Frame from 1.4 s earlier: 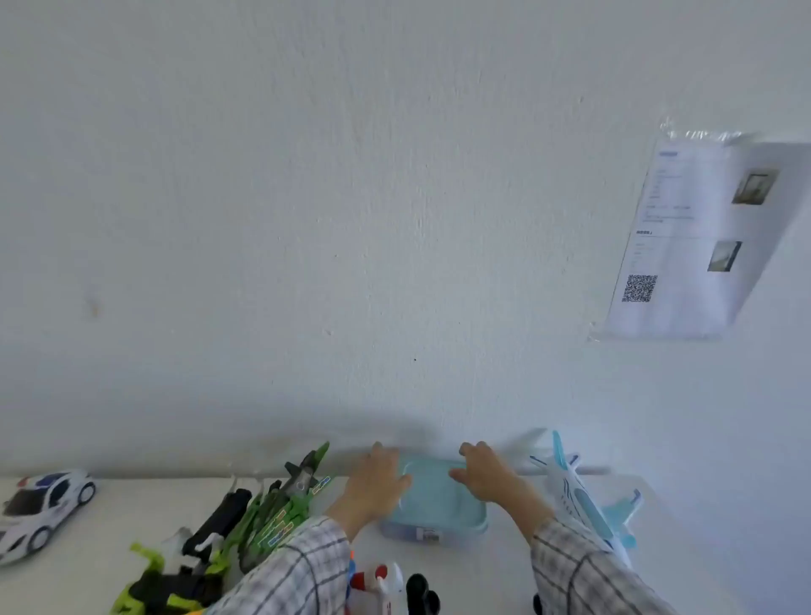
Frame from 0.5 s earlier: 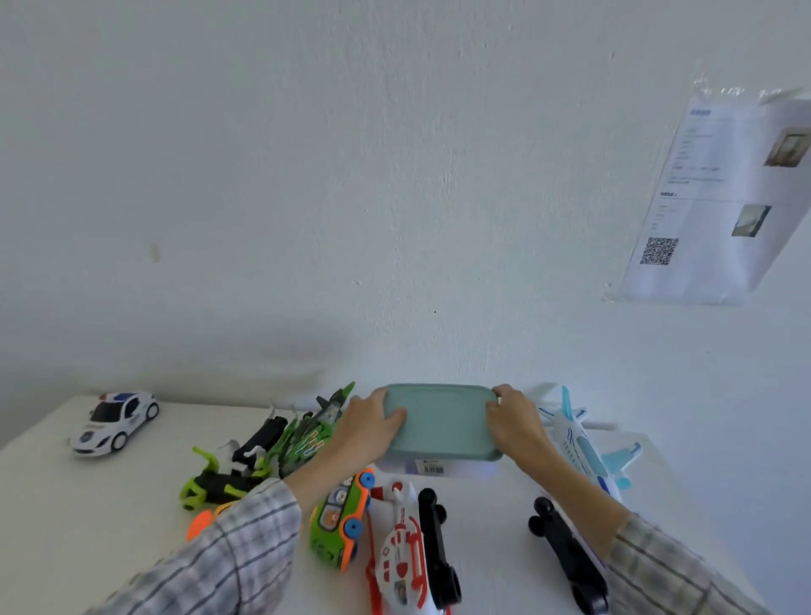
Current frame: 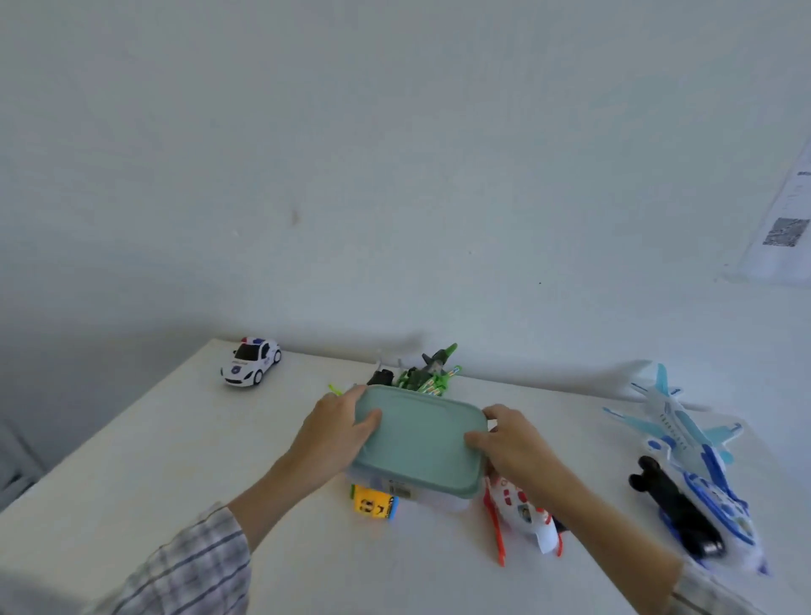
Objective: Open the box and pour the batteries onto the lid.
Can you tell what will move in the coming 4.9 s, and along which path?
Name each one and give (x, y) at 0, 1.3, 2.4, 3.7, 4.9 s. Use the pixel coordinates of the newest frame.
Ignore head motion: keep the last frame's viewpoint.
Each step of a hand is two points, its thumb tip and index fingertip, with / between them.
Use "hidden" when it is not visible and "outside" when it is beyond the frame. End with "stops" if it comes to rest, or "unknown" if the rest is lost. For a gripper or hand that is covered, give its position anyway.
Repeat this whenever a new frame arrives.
teal plastic lid: (419, 439) (257, 466) (264, 465) (522, 467) (599, 562)
translucent plastic box: (417, 479) (256, 481) (265, 481) (518, 495) (601, 578)
yellow toy bus with blue underside: (374, 497) (356, 447) (433, 424) (433, 424) (443, 439)
green toy bus: hidden (439, 439) (505, 392) stops
red and white toy helicopter: (523, 514) (523, 514) (523, 514) hidden (512, 435)
left hand: (376, 405)/(370, 382) (398, 483)/(389, 429) (274, 449)/(276, 427) (483, 419)/(482, 384) (520, 478)/(507, 430)
right hand: (470, 436)/(470, 428) (428, 494)/(432, 449) (285, 491)/(296, 454) (566, 443)/(553, 469) (638, 535)/(652, 566)

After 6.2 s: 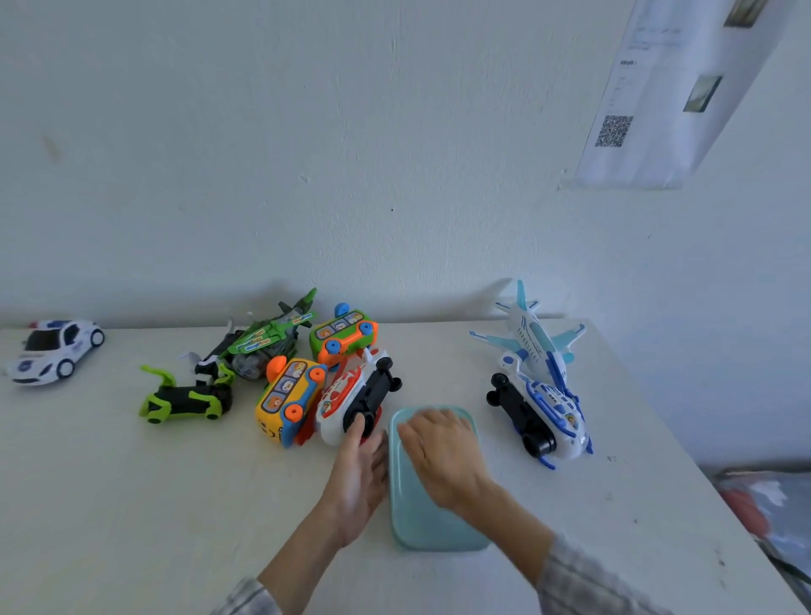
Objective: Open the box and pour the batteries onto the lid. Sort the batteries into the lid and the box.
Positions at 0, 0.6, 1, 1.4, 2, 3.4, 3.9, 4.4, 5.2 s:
teal plastic lid: (437, 482) (444, 479) (442, 481) (442, 477) (497, 439) (324, 530) (322, 523) stops
translucent plastic box: (437, 497) (444, 491) (441, 490) (436, 490) (428, 477) stops
red-handled screwdriver: hidden hidden hidden hidden (456, 510) (512, 494) hidden hidden (498, 512)
bunch of assorted batteries: hidden hidden hidden hidden (427, 476) (427, 476) (427, 476) (435, 474) (335, 479)
left hand: (365, 416)/(400, 424) (374, 417)/(401, 424) (377, 420)/(400, 426) (395, 434)/(405, 430) (393, 445)/(415, 433) (284, 500)/(298, 463) (408, 484)/(409, 430) (433, 494)/(421, 445) (324, 488)/(327, 470)
right hand: (397, 422)/(411, 452) (373, 396)/(387, 427) (367, 402)/(387, 431) (393, 373)/(400, 411) (494, 324)/(524, 349) (523, 491)/(526, 507) (444, 468)/(451, 441) (455, 513)/(459, 485) (362, 476)/(369, 485)

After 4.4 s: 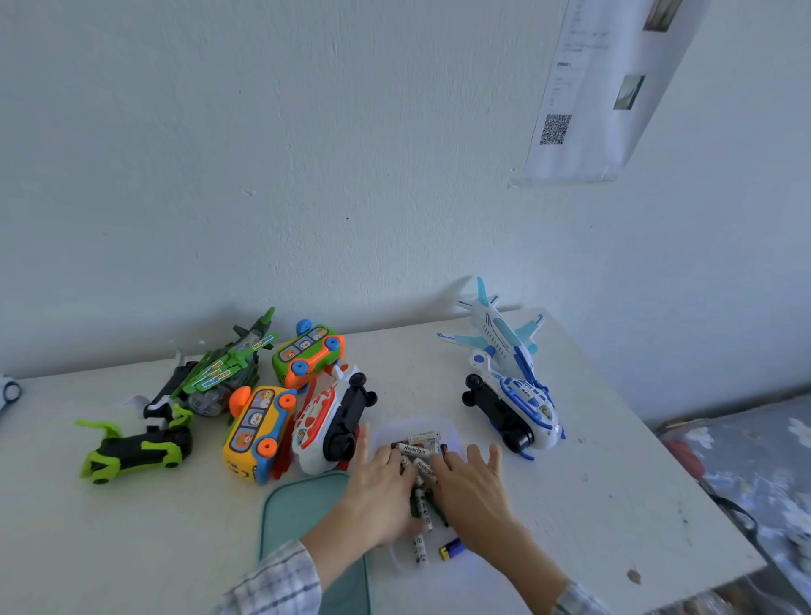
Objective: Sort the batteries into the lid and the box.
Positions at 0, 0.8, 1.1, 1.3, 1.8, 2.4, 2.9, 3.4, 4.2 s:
bunch of assorted batteries: (422, 484) (316, 515) (282, 537) (279, 535) (413, 495) (418, 486) (412, 481) (291, 519) (219, 570)
left hand: (424, 506)/(405, 457) (311, 522)/(312, 502) (297, 528)/(288, 491) (291, 512)/(286, 483) (417, 517)/(420, 488) (405, 501)/(399, 495) (401, 501)/(398, 501) (321, 496)/(299, 505) (311, 486)/(315, 476)
right hand: (446, 520)/(447, 491) (352, 505)/(361, 513) (312, 537)/(323, 527) (302, 524)/(323, 491) (454, 577)/(464, 542) (448, 502)/(449, 483) (450, 476)/(452, 487) (358, 512)/(363, 527) (344, 508)/(355, 488)

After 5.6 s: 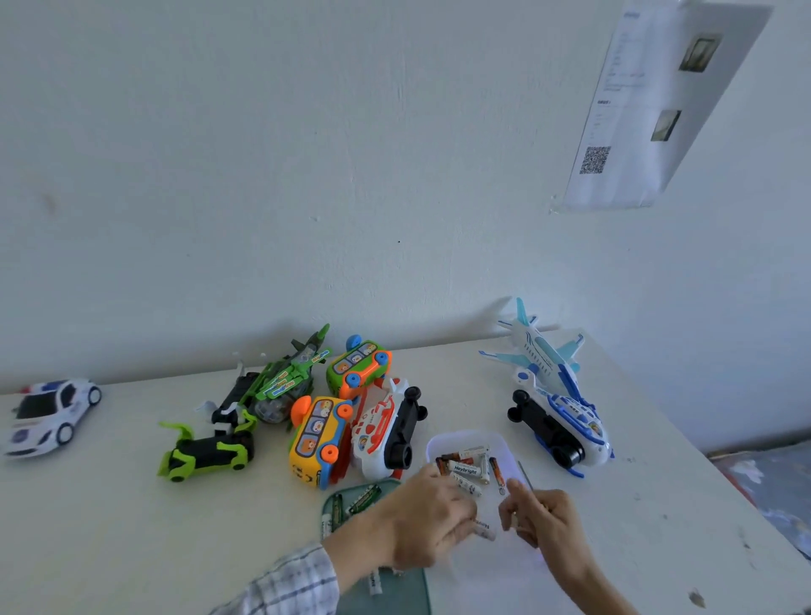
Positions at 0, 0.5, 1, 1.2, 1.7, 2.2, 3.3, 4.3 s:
bunch of assorted batteries: (357, 514) (361, 547) (357, 543) (366, 546) stops
left hand: (476, 514)/(458, 521) (360, 576)/(360, 571) (346, 512)/(330, 469) (346, 518)/(331, 468) (438, 505)/(449, 492) (470, 470)/(461, 456) outside/(359, 606) outside/(337, 544)
right hand: (504, 494)/(507, 531) (381, 508)/(377, 510) (383, 494)/(383, 466) (390, 501)/(395, 472) (483, 497)/(479, 477) (503, 497)/(489, 464) (516, 501)/(502, 479) (404, 600)/(404, 565)

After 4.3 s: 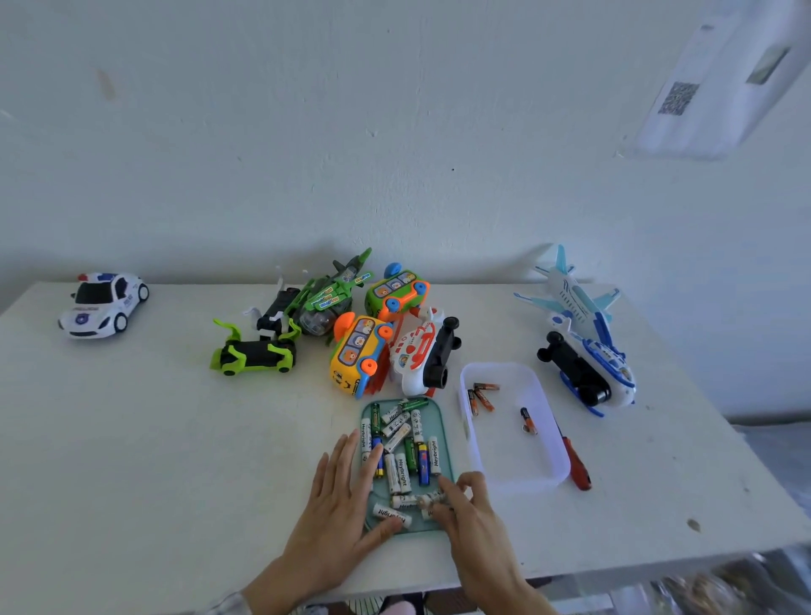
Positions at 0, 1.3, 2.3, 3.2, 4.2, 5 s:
left hand: (403, 516)/(378, 442) (414, 488)/(406, 429) (481, 413)/(459, 408) (376, 487)/(395, 482) (386, 497)/(363, 428) (380, 499)/(386, 469)
right hand: (436, 493)/(435, 467) (449, 458)/(442, 458) (509, 423)/(509, 432) (515, 403)/(497, 400) (436, 416)/(435, 427) (452, 448)/(451, 464)

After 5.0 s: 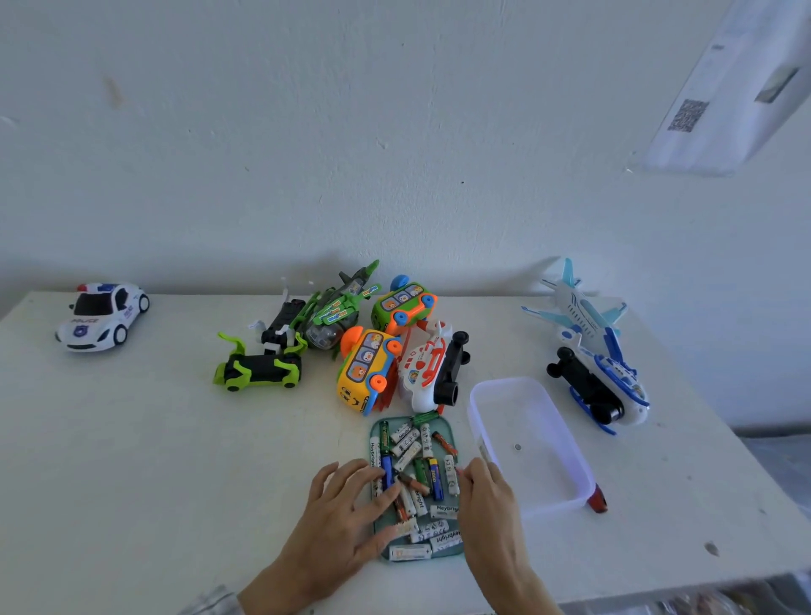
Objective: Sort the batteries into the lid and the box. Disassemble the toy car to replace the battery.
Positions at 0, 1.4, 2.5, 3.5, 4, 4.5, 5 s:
yellow toy bus with blue underside: (367, 368) (367, 368) (367, 368) (352, 403) (325, 456) (318, 454) (326, 445)
red-handled screwdriver: (590, 489) (590, 489) (590, 489) (620, 478) (675, 383) (379, 394) (357, 393)
left hand: (392, 523)/(396, 490) (430, 526)/(393, 455) (439, 450)/(415, 399) (339, 386)/(325, 373) (326, 396)/(330, 404) (314, 393)/(320, 388) (335, 505)/(309, 382)
right hand: (465, 469)/(465, 487) (528, 485)/(527, 467) (514, 480)/(520, 447) (607, 494)/(604, 476) (681, 365)/(681, 368) (372, 371)/(380, 381) (348, 375)/(362, 384)

